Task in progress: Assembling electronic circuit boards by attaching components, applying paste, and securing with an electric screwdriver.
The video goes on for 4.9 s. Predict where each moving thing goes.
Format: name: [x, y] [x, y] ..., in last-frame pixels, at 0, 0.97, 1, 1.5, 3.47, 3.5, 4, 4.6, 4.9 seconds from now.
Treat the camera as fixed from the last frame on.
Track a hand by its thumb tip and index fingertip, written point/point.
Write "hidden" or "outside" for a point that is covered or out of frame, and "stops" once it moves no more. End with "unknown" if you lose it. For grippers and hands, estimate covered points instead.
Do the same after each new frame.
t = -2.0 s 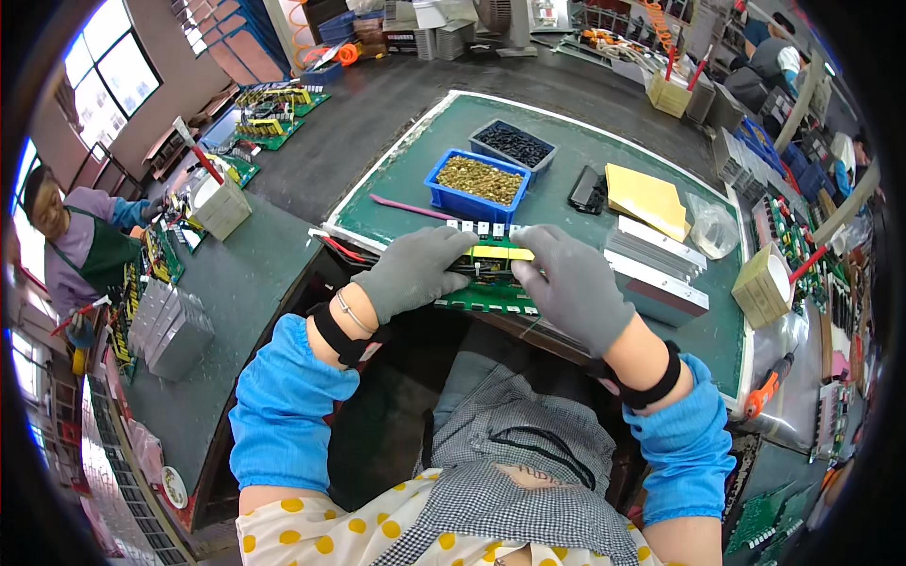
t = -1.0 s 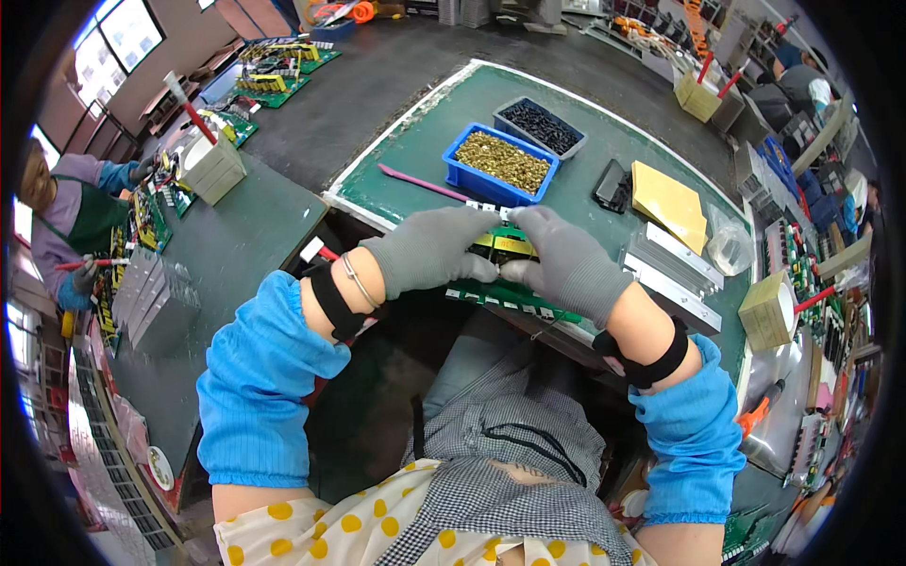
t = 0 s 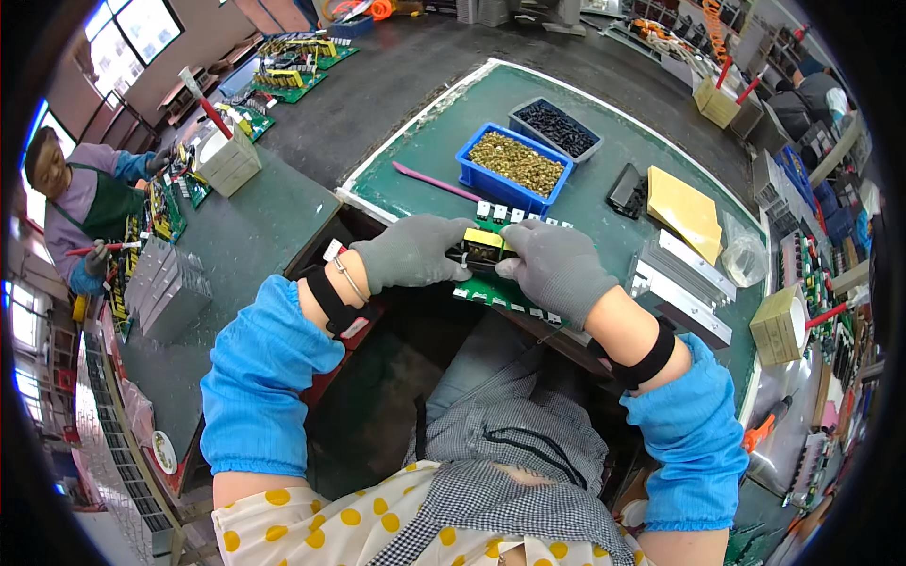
left hand: [458, 274]/[465, 236] [483, 275]/[486, 224] [483, 276]/[487, 228] [488, 273]/[472, 233] [476, 279]/[496, 224] [475, 279]/[496, 224] [488, 276]/[491, 219] [476, 273]/[491, 221] [461, 271]/[470, 221]
right hand: [501, 267]/[514, 249] [496, 270]/[516, 251] [496, 270]/[516, 252] [497, 272]/[516, 252] [515, 275]/[528, 248] [517, 277]/[530, 245] [536, 285]/[559, 256] [552, 287]/[559, 247] [583, 294]/[570, 254]

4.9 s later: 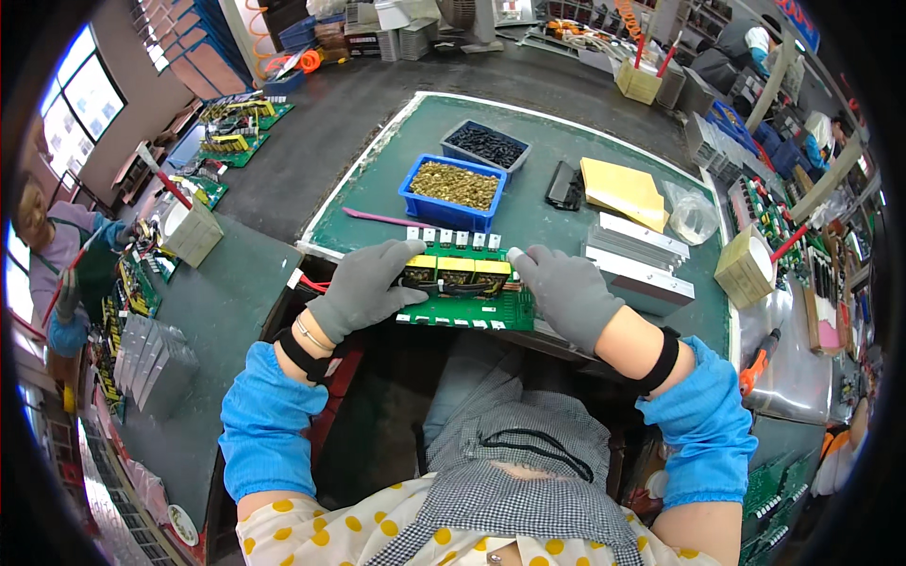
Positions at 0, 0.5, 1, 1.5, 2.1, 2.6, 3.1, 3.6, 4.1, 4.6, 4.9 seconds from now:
green circuit board with yellow transformers and wires: [464, 284] [471, 310] [628, 272] [719, 224] [677, 253] [654, 270] stops
left hand: [423, 295]/[421, 247] [410, 313]/[409, 251] [570, 247]/[567, 227] [661, 152]/[656, 195] [636, 226]/[608, 234] [593, 239]/[602, 207] [583, 295]/[593, 256] [584, 300]/[593, 269] [588, 304]/[596, 272] [594, 302]/[600, 270] [586, 300]/[594, 268]
right hand: [541, 290]/[520, 257] [583, 317]/[568, 301] [681, 316]/[697, 284] [766, 253]/[754, 239] [719, 256]/[713, 265] [712, 277]/[690, 281] [703, 293]/[688, 279] stops

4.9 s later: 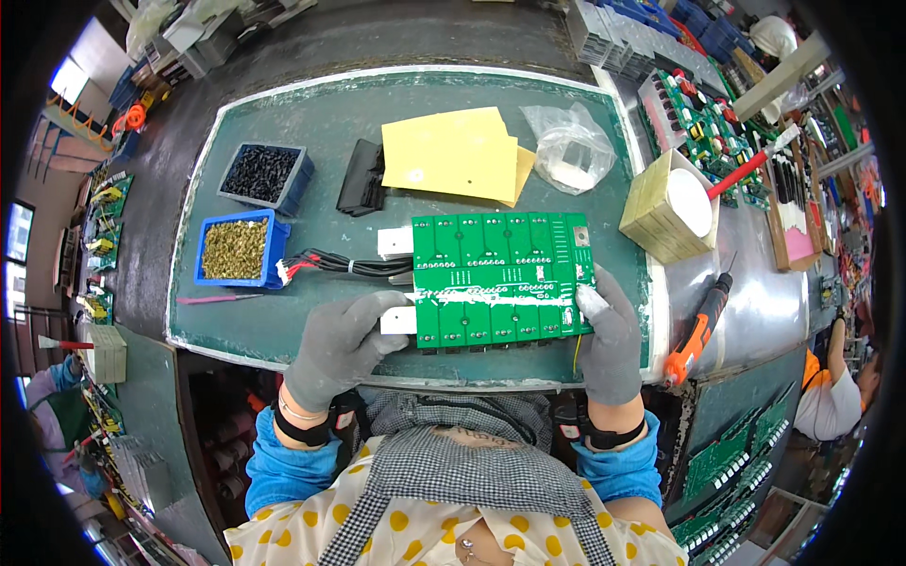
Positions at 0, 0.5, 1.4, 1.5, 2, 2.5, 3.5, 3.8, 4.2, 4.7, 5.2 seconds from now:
orange and black electric screwdriver: [699, 328] [699, 328] [699, 328] [699, 328] [694, 333] [756, 472] outside outside [672, 552] [676, 530] [691, 558]
left hand: [404, 341]/[403, 300] [406, 342]/[404, 300] [251, 252]/[243, 232] [239, 253]/[235, 242] [225, 226]/[234, 218] [188, 227]/[205, 218] [420, 353]/[446, 364] [430, 355]/[450, 367] [431, 356]/[449, 356] [445, 362]/[460, 354] [474, 345]/[479, 284]
right hand: [591, 291]/[567, 262] [587, 293]/[568, 261] [727, 334]/[742, 312] [723, 329]/[736, 303] [700, 315]/[700, 297] [736, 440]/[786, 367] [699, 539]/[748, 355] [718, 525]/[740, 382] [738, 497]/[757, 369] [748, 469]/[759, 361] [727, 433]/[739, 337]

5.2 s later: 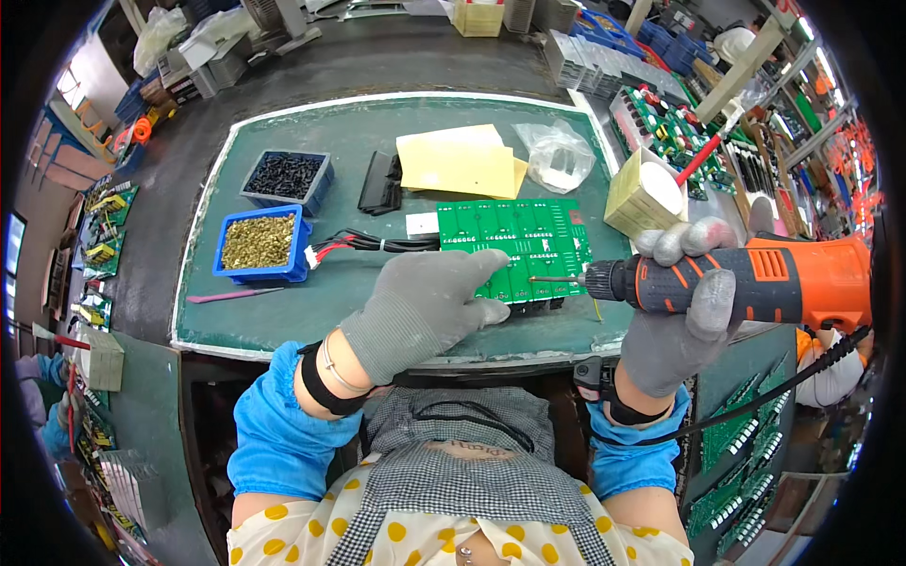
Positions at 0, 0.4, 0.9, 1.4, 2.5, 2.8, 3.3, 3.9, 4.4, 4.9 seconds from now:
orange and black electric screwdriver: [736, 282] [714, 254] [632, 165] [709, 267] [704, 281] [668, 248] [597, 227] [590, 228] [523, 136] [656, 239]
left hand: [495, 309]/[495, 257] [494, 311]/[490, 275] [497, 314]/[490, 286] [500, 347]/[518, 273] [498, 322]/[497, 290] [470, 320]/[468, 255] [472, 316]/[475, 273] [474, 316]/[473, 272] [478, 318]/[474, 280] [500, 339]/[514, 259]
right hand: [723, 281]/[708, 229] [691, 271]/[689, 193] [611, 220]/[633, 117] [806, 343]/[769, 146] [784, 371]/[759, 171] [708, 277]/[679, 191] [552, 341]/[565, 223] [616, 313]/[581, 196] [557, 182]/[545, 126] [739, 267]/[709, 111]

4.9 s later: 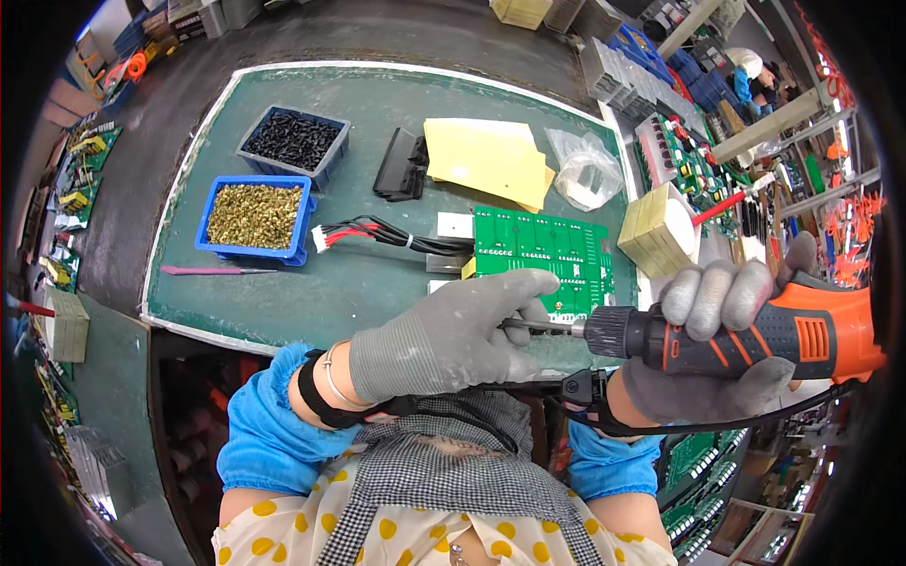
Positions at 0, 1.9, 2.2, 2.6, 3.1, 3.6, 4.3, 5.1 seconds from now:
orange and black electric screwdriver: [740, 337] [753, 356] [748, 359] [751, 365] [753, 370] [699, 331] [644, 305] [645, 302]
left hand: [529, 366]/[551, 284] [539, 341]/[529, 316] [535, 337]/[528, 320] [535, 335]/[527, 321] [526, 341]/[531, 315] [470, 273]/[474, 204] [465, 298]/[468, 210] [470, 295]/[474, 209]
right hand: [789, 375]/[787, 216] [795, 374]/[792, 286] [787, 377]/[784, 288] [783, 384]/[785, 294] [782, 385]/[786, 296] [745, 342]/[728, 306] [687, 296]/[652, 269] [686, 292]/[654, 270]

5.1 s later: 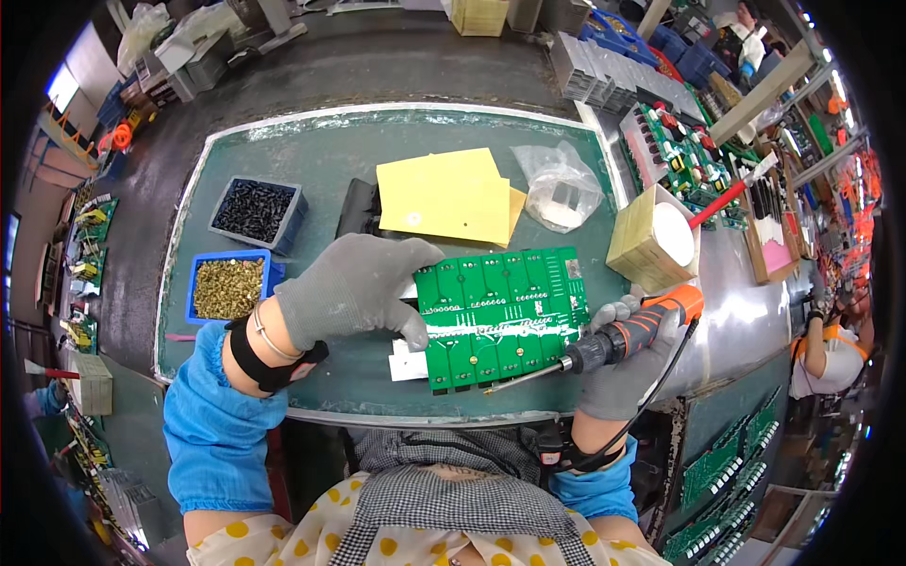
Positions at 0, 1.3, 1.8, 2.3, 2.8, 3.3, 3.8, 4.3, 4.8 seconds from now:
orange and black electric screwdriver: [634, 330] [682, 146] [735, 222] [762, 214] [758, 349] [760, 364] [742, 323] [702, 267] [627, 104]
left hand: [426, 351]/[429, 257] [421, 347]/[437, 254] [438, 348]/[450, 245] [468, 346]/[476, 243] [482, 353]/[494, 262] [475, 325]/[466, 308] [473, 339]/[453, 252] [455, 377]/[408, 246] [458, 380]/[406, 248]
right hand: [681, 314]/[644, 292] [574, 174]/[627, 98] [606, 241]/[672, 89] [765, 205]/[738, 88] [789, 387]/[771, 260] [784, 399]/[779, 295] [755, 326]/[765, 209] [642, 253]/[718, 168] [513, 138]/[571, 57]

